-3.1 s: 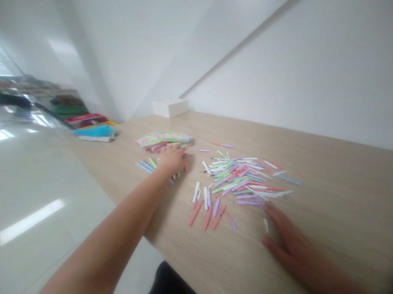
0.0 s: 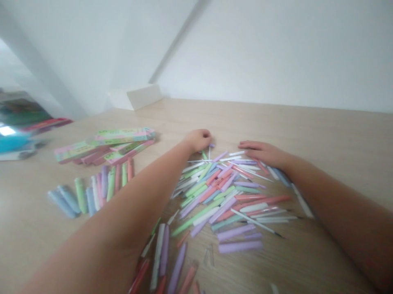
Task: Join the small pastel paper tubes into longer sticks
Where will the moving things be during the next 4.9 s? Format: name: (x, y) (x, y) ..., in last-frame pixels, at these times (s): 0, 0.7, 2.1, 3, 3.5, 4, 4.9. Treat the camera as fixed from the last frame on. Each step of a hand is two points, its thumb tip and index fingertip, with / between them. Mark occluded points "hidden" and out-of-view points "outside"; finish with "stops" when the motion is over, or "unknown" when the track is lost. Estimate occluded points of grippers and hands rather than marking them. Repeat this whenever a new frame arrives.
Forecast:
left hand: (210, 140)/(211, 141) (210, 144)/(215, 144) (213, 146)/(213, 144) outside unknown
right hand: (244, 152)/(238, 147) (245, 151)/(238, 148) (243, 149)/(238, 148) (275, 133)/(260, 139) unknown

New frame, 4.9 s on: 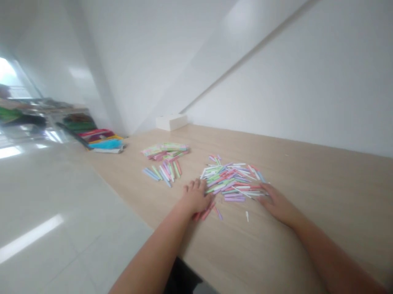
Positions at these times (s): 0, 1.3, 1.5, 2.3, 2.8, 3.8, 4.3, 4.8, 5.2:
left hand: (213, 192)/(205, 180) (231, 203)/(231, 200) (230, 198)/(230, 197) (222, 203)/(223, 205) (226, 197)/(226, 200) (225, 194)/(229, 195) (224, 194)/(227, 195) stops
right hand: (260, 198)/(257, 186) (247, 207)/(242, 191) (247, 207)/(241, 193) (250, 203)/(246, 205) (232, 235)/(223, 233) (229, 201)/(237, 193) stops

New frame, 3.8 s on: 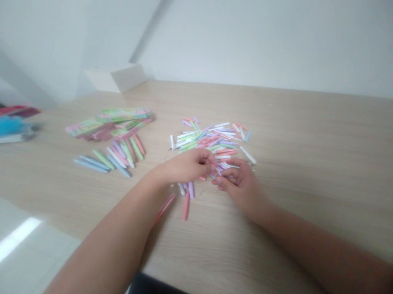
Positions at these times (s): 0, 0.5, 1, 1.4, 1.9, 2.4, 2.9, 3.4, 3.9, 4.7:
purple pen tube: (224, 176) (224, 176) (224, 176) (224, 176) (224, 176) (224, 176) (226, 172) (224, 170) (219, 162) (222, 165)
left hand: (210, 171)/(215, 170) (209, 171)/(213, 171) (207, 173)/(211, 174) (208, 173)/(211, 174) (215, 176)/(214, 179) (223, 168)/(223, 171) (211, 144)/(217, 140) (211, 146)/(210, 142) (216, 144)/(211, 144) (227, 157)/(227, 151)
right hand: (216, 178)/(225, 164) (216, 179)/(223, 164) (216, 179)/(221, 166) (216, 180)/(221, 166) (215, 184)/(224, 163) (231, 168)/(239, 157) (230, 177)/(230, 177) (231, 175)/(229, 175) (228, 175)/(226, 175) (227, 174)/(225, 169)

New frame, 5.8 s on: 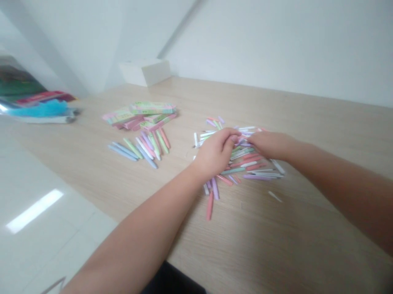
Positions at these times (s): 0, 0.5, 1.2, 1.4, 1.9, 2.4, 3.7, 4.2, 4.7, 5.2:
purple pen barrel: hidden hidden (251, 137) (263, 150) (266, 153) (259, 149) (291, 189) (283, 186) (301, 188) (302, 188)
purple pen tube: hidden hidden hidden (233, 152) (229, 149) (230, 148) hidden (242, 158) (238, 155) (238, 155)
thin white pen refill: hidden hidden hidden hidden hidden hidden hidden (257, 176) (261, 167) (262, 168)
left hand: (235, 137)/(241, 136) (232, 133)/(238, 134) (227, 133)/(231, 136) (253, 150)/(255, 149) (246, 144)/(245, 146) (245, 145)/(246, 145) (256, 178)/(258, 177) (258, 158)/(257, 150) (256, 152)/(249, 152) (254, 153)/(249, 152)
right hand: (252, 147)/(251, 148) (240, 156)/(236, 154) (249, 142)/(249, 144) (249, 149)/(246, 150) (253, 153)/(249, 151) (257, 152)/(257, 157) (273, 192)/(277, 199) (266, 188)/(265, 193) (275, 183)/(275, 186) (277, 182)/(277, 185)

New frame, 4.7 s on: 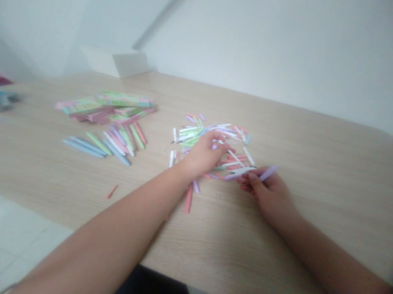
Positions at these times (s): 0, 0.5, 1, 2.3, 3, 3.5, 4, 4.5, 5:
purple pen barrel: (266, 174) (268, 174) (269, 173) (268, 173) (271, 177) (273, 176) (269, 178) (289, 174) (272, 181)
purple pen tube: (234, 176) (234, 176) (234, 176) (234, 176) (234, 176) (238, 176) (240, 175) (239, 185) (239, 185)
left hand: (230, 144)/(225, 144) (229, 145)/(225, 144) (230, 144)/(225, 143) (233, 152)/(228, 151) (231, 172)/(236, 153) (231, 175)/(235, 157) (235, 177)/(236, 163) (240, 169)/(235, 171) (242, 165)/(228, 171)
right hand: (247, 171)/(247, 175) (249, 170)/(249, 174) (249, 171)/(248, 174) (248, 170)/(250, 173) (255, 174)/(252, 174) (257, 173)/(254, 174) (255, 177)/(250, 176) (272, 172)/(262, 159) (258, 175)/(249, 172)

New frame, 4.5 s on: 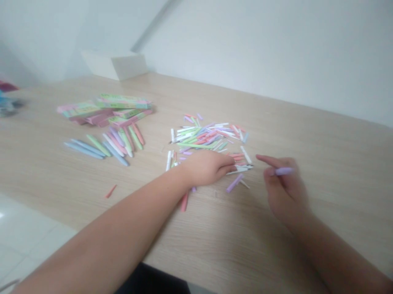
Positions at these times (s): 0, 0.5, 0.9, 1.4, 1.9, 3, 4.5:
purple pen barrel: (282, 171) (267, 179) (263, 177) (258, 175) (249, 179) (253, 185) (253, 181)
thin white pen refill: hidden (230, 162) (230, 163) (233, 167) (232, 175) hidden hidden
left hand: (235, 168)/(231, 169) (237, 164)/(224, 170) (236, 165)/(219, 174) (237, 170)/(220, 176) (243, 189)/(233, 177) (252, 186)/(250, 157) (235, 176)/(235, 178)
right hand: (266, 170)/(257, 157) (253, 173)/(244, 171) (250, 174)/(252, 172) (249, 175)/(254, 171) (243, 182)/(244, 176) (239, 185)/(235, 182) (246, 181)/(250, 177)

